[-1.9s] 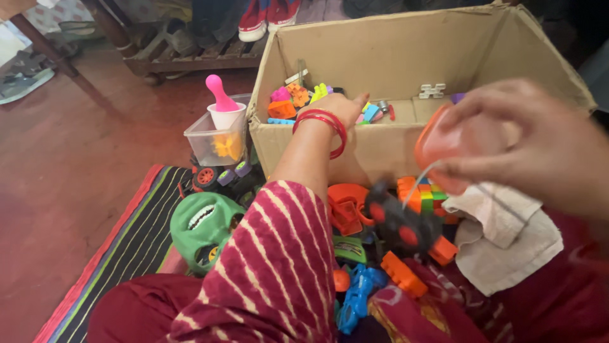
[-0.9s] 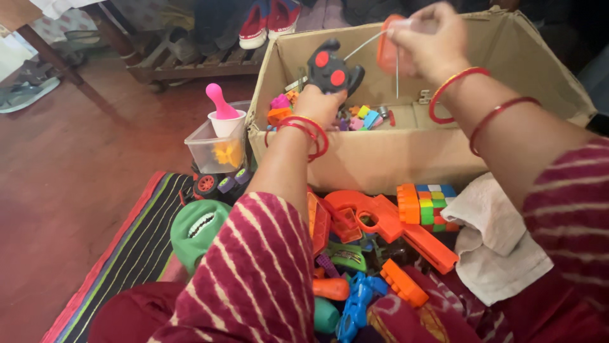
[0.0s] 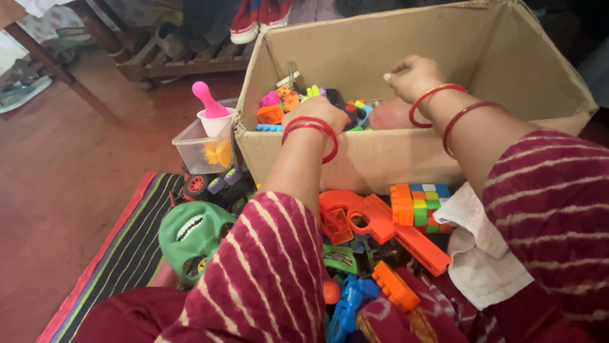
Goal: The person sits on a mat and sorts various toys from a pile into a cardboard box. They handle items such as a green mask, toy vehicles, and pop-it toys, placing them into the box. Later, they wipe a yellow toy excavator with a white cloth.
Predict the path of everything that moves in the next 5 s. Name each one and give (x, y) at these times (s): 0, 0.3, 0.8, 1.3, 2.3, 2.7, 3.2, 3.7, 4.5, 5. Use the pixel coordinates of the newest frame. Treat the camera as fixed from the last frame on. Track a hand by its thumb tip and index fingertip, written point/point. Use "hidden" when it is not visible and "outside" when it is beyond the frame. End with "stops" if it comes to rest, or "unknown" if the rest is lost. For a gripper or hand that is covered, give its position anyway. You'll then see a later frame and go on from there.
orange toy gun: (381, 221) (381, 221) (381, 221) (381, 221) (381, 221) (364, 220) (371, 187) (412, 63) hidden hidden
left hand: (343, 120)/(325, 119) (336, 113)/(322, 110) (343, 105)/(326, 111) (335, 109)/(326, 109) (335, 108)/(323, 111) (334, 108)/(323, 112) (337, 102)/(324, 106) (342, 55)/(342, 99) (339, 125)/(333, 124) (335, 101)/(325, 106)
right hand: (387, 78)/(397, 71) (411, 20)/(418, 23) (373, 254)/(376, 209) (409, 224)/(403, 204) (404, 193)/(404, 176) (379, 246)/(373, 199) (383, 218)/(386, 183) (418, 98)/(433, 65) (385, 133)/(373, 124) (330, 266)/(333, 217)

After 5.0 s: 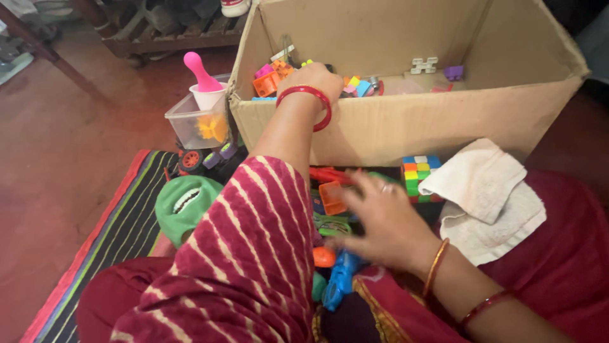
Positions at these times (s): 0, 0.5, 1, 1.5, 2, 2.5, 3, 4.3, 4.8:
small orange building block: (332, 198) (340, 188) (383, 83) hidden hidden hidden hidden hidden hidden
blue toy motorcycle: (340, 278) (340, 278) (340, 278) (340, 278) (339, 273) (333, 255) (376, 70) hidden hidden
orange bowling pin: (324, 257) (324, 257) (324, 257) (324, 257) (324, 257) (324, 257) (324, 257) (324, 257) (312, 242)
left hand: (334, 76)/(324, 82) (334, 83)/(325, 87) (343, 52)/(339, 77) (355, 64)/(337, 83) (358, 83)/(332, 93) (359, 79)/(339, 90) (334, 30)/(350, 70) (326, 77)/(325, 77) (331, 83)/(325, 84)
right hand: (330, 237)/(333, 190) (345, 209)/(346, 190) (388, 84)/(397, 81) (396, 146)/(400, 140) (348, 285)/(337, 242) (332, 273)/(332, 249) (395, 78)/(396, 66) (342, 174)/(337, 165) (317, 250)/(310, 235)

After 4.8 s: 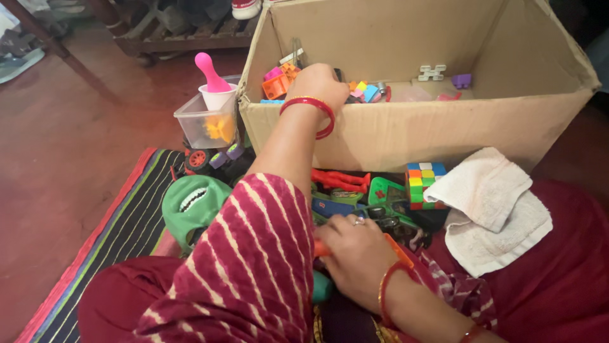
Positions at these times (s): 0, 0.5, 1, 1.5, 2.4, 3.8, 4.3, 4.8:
orange bowling pin: (322, 249) (404, 93) (395, 81) (380, 91) stops
dark camouflage toy vehicle: (390, 221) (390, 221) (390, 221) (390, 221) (384, 219) (368, 100) stops
green and blue toy car: (333, 206) (333, 206) (333, 206) (333, 206) (333, 206) (333, 206) (333, 206) (358, 220)
flat green toy game: (387, 193) (387, 193) (387, 193) (387, 193) (387, 193) (387, 193) (383, 206) (379, 203)
left hand: (340, 86)/(334, 88) (333, 52)/(339, 69) (356, 88)/(338, 91) (363, 91)/(340, 95) (356, 91)/(337, 96) (323, 84)/(318, 80) (338, 68)/(319, 75) (354, 218)/(339, 201)
right hand: (324, 255)/(317, 240) (446, 125)/(456, 98) (420, 78)/(420, 67) (416, 70)/(421, 65) (379, 234)/(374, 209) (385, 64)/(388, 56) (376, 228)/(376, 207) (366, 241)/(362, 200)

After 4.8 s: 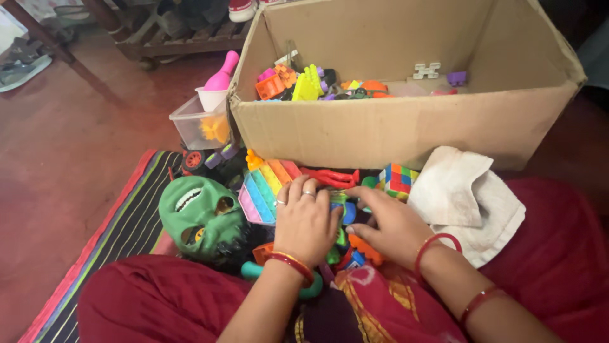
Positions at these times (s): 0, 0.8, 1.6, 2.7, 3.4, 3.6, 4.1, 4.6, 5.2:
long orange building block: (365, 248) (372, 228) (361, 215) hidden hidden hidden hidden hidden hidden
green and blue toy car: (341, 210) (307, 203) (307, 203) (307, 203) (304, 183) (305, 188) (296, 205) (324, 216) (314, 173)
left hand: (341, 209)/(326, 194) (356, 222)/(341, 182) (352, 213)/(345, 188) (348, 224)/(326, 184) (331, 209)/(327, 183) (330, 201)/(318, 178) (338, 218)/(317, 180) (304, 204)/(294, 177) (332, 206)/(255, 154)
right hand: (353, 232)/(349, 193) (362, 202)/(360, 191) (358, 196)/(357, 188) (377, 88)/(384, 91) (333, 213)/(332, 182) (332, 224)/(331, 182) (335, 200)/(341, 183) (362, 211)/(361, 182) (395, 157)/(398, 130)

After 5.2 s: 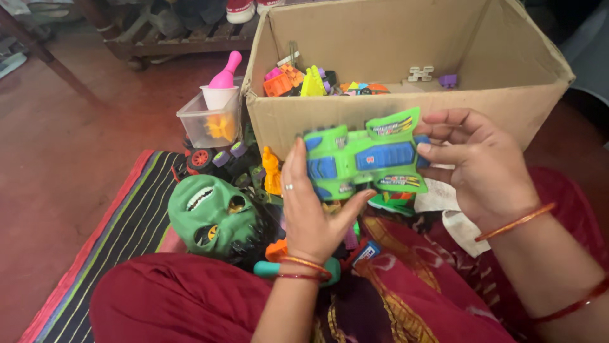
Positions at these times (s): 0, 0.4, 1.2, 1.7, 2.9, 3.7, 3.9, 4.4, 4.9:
green and blue toy car: (364, 157) (367, 130) (442, 26) (429, 70) (457, 90) stops
small blue bottle with red cap: (363, 254) (363, 254) (363, 254) (363, 254) (369, 255) (400, 180) (409, 148) (408, 92) hidden
small green building block: (357, 234) (357, 234) (357, 234) (357, 234) (357, 234) (358, 232) (352, 227) (349, 222) (344, 202)
left hand: (369, 192)/(298, 142) (353, 138)/(296, 98) (386, 106)/(351, 84) (392, 122)/(360, 91) (344, 217)/(344, 201) (349, 242)/(348, 222) (335, 227)/(338, 216) (331, 220)/(335, 212) (317, 197)/(312, 190)
right hand: (428, 146)/(429, 120) (431, 118)/(433, 94) (445, 41)/(476, 28) (427, 92)/(458, 76) (362, 267)/(355, 218) (412, 174)/(409, 173) (421, 146)/(423, 138) (414, 78)/(418, 76) (415, 90)/(419, 84)

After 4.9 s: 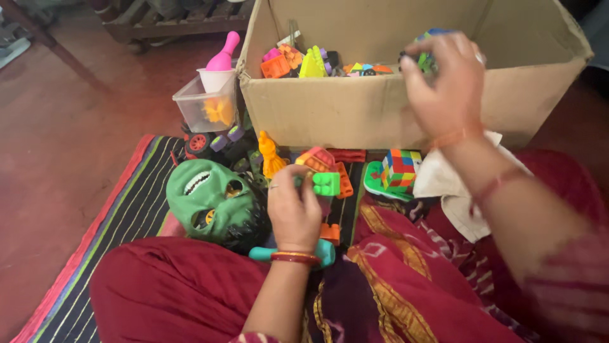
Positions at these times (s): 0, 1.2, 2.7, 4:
rainbow octagonal pop-it: (316, 162) (404, 53) (411, 57) (411, 57)
small green building block: (325, 184) (282, 191) stops
long orange building block: (328, 233) (328, 233) (341, 180) (497, 29)
left hand: (307, 179)/(302, 172) (311, 185)/(310, 175) (350, 188)/(333, 164) (325, 230)/(320, 225)
right hand: (410, 64)/(414, 57) (433, 63)/(450, 26) (350, 188)/(342, 156) outside

